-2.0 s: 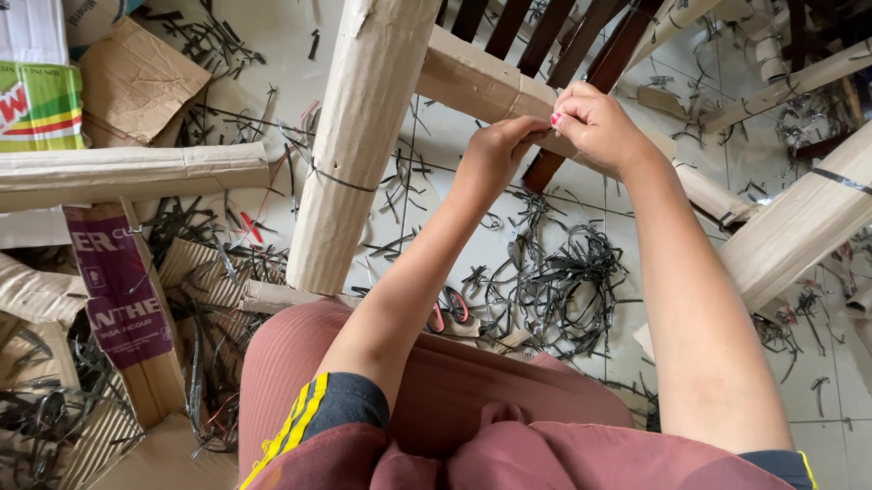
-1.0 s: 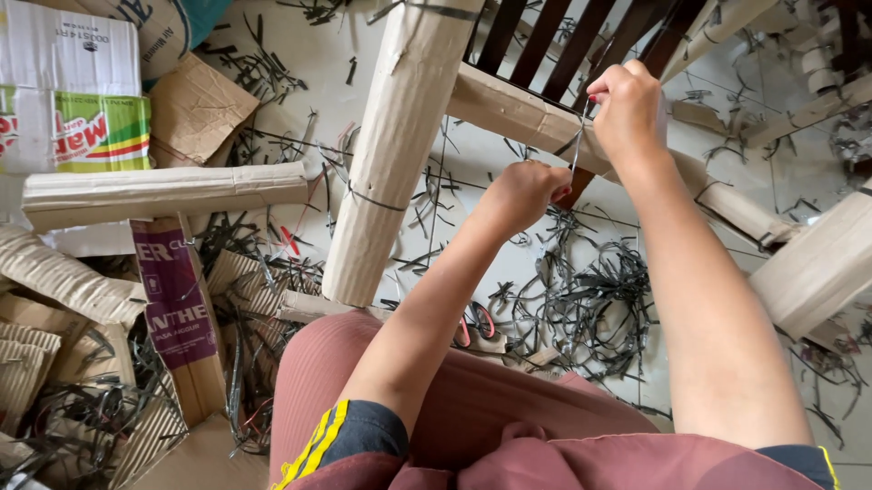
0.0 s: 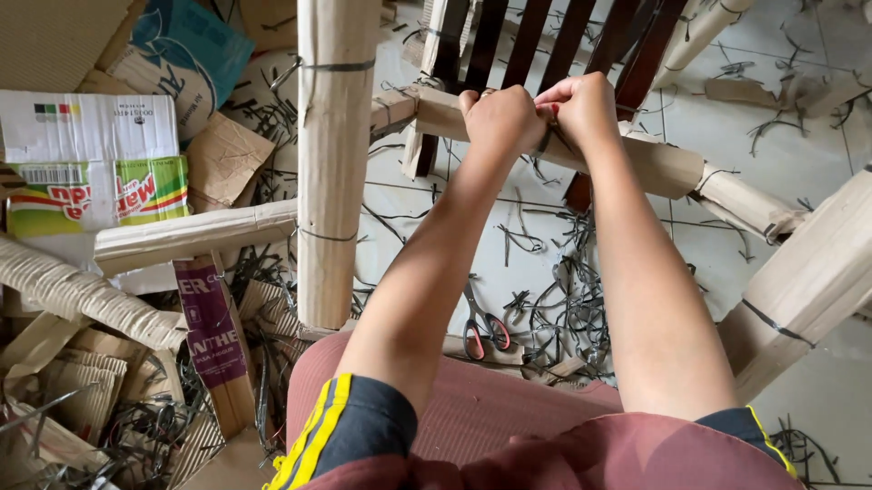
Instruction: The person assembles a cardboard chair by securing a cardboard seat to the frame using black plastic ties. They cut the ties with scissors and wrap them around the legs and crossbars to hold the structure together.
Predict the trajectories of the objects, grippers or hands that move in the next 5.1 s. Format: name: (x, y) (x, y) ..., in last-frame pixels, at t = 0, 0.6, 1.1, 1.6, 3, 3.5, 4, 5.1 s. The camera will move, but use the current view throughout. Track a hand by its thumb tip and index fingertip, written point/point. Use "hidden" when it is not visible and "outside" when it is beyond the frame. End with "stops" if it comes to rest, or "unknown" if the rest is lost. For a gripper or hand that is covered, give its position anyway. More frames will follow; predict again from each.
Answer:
black plastic tie: (548, 128) (551, 136) (553, 135) (550, 139) (573, 121) (572, 120) (564, 123) (555, 127)
left hand: (546, 102)/(526, 126) (546, 112)/(547, 126) (546, 112)/(545, 123) (538, 108)/(544, 119) (549, 123)/(552, 146) (555, 133)/(559, 132) (557, 126)/(554, 132) (534, 128)/(547, 102)
right hand: (546, 108)/(535, 105) (596, 155)/(607, 130) (570, 125)/(571, 128) (571, 141)/(560, 142) (587, 82)/(581, 92) (585, 128)/(596, 131) (565, 123)/(568, 130) (568, 117)/(565, 124)

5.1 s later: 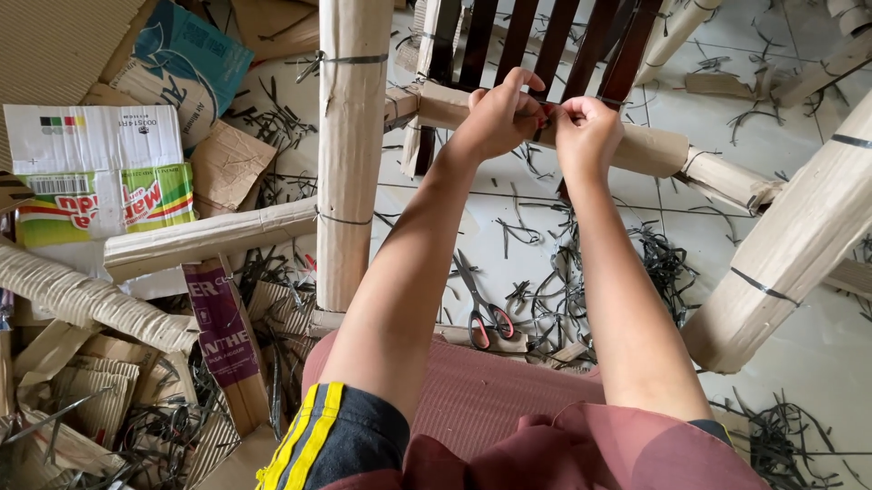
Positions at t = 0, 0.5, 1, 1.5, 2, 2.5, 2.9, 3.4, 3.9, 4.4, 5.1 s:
left hand: (529, 118)/(539, 93) (529, 118)/(539, 91) (525, 121)/(537, 94) (527, 123)/(537, 97) (530, 120)/(528, 99) (527, 118)/(530, 104) (543, 127)/(552, 120) (545, 114)/(551, 124) (536, 112)/(544, 117) (514, 138)/(530, 141) (523, 208)/(523, 211)
right hand: (559, 107)/(557, 114) (554, 129)/(547, 120) (554, 121)/(558, 117) (555, 116)/(556, 115) (555, 123)/(546, 120) (552, 119)/(550, 120) (562, 116)/(552, 119) (563, 113)/(555, 115) (562, 110)/(557, 110) (563, 102)/(559, 103) (557, 99)/(546, 103)

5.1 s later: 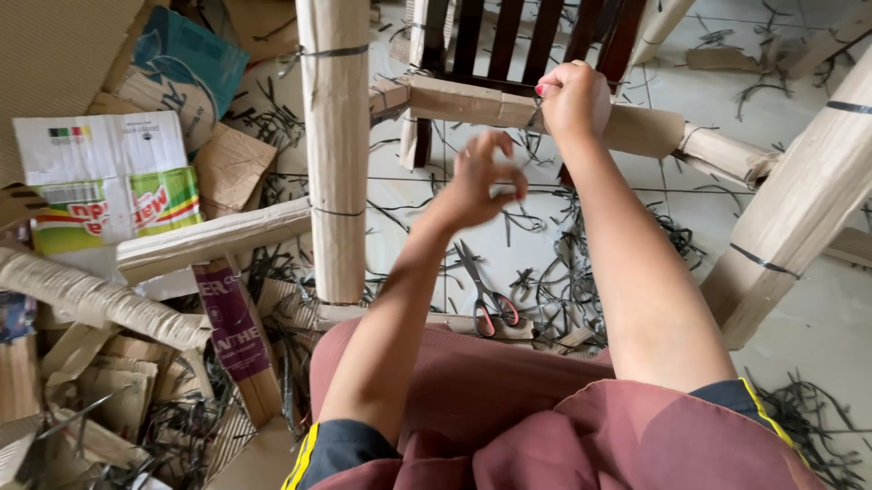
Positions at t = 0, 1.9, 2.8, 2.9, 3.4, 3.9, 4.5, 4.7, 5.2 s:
scissors with black and red handles: (485, 293) (485, 293) (546, 210) (543, 197) (544, 185) (545, 172) (550, 179) (548, 194) (552, 307)
black plastic tie: (535, 109) hidden (530, 120) (530, 120) (530, 118) (528, 127) (534, 113) (539, 106) (539, 106)
right hand: (550, 85)/(540, 90) (500, 305)/(509, 316) (585, 247)/(526, 249) (580, 233)/(523, 236) (579, 216)/(532, 230) (590, 190)/(537, 212) (601, 208)/(540, 219) (581, 220)/(541, 235) (556, 318)/(564, 334)

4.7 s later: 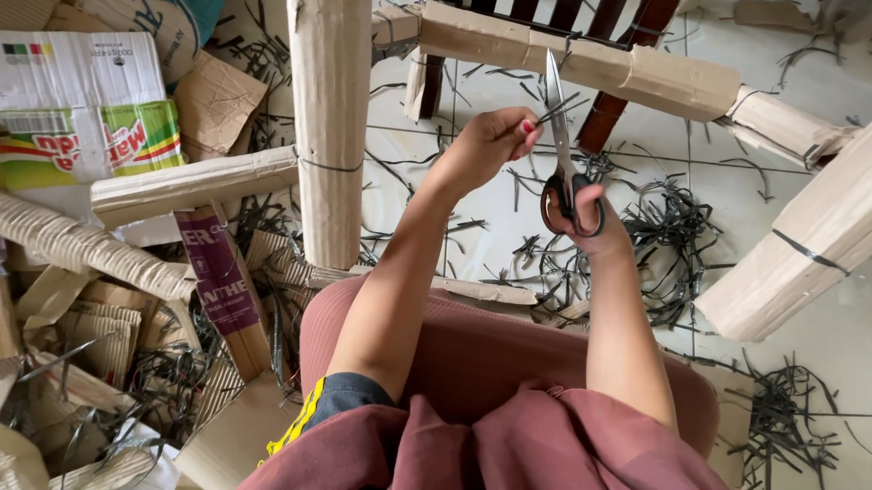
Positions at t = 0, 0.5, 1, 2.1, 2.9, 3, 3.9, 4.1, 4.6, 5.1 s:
scissors with black and red handles: (565, 161) (552, 281) (536, 278) (525, 280) stops
short black plastic tie: hidden hidden hidden (556, 245) (545, 230) (544, 224) hidden hidden hidden hidden
black plastic tie: hidden hidden (451, 157) (451, 157) (451, 157) (451, 157) (435, 141) (446, 162) (492, 197) (496, 158)
left hand: (530, 125)/(537, 150) (507, 254)/(511, 240) (521, 275)/(516, 261) (512, 266)/(508, 253) (539, 231)/(541, 231) (539, 227)/(541, 230) (463, 254)/(462, 253) (460, 237)/(461, 243) (500, 196)/(500, 191) (512, 168)/(515, 158)
right hand: (599, 192)/(551, 205) (556, 292)/(563, 308) (538, 300)/(540, 313) (564, 253)/(560, 253) (540, 259)/(544, 245) (536, 259)/(536, 248) (421, 184)/(416, 168) (438, 196)/(436, 192) (491, 236)/(489, 230) (506, 152)/(513, 152)

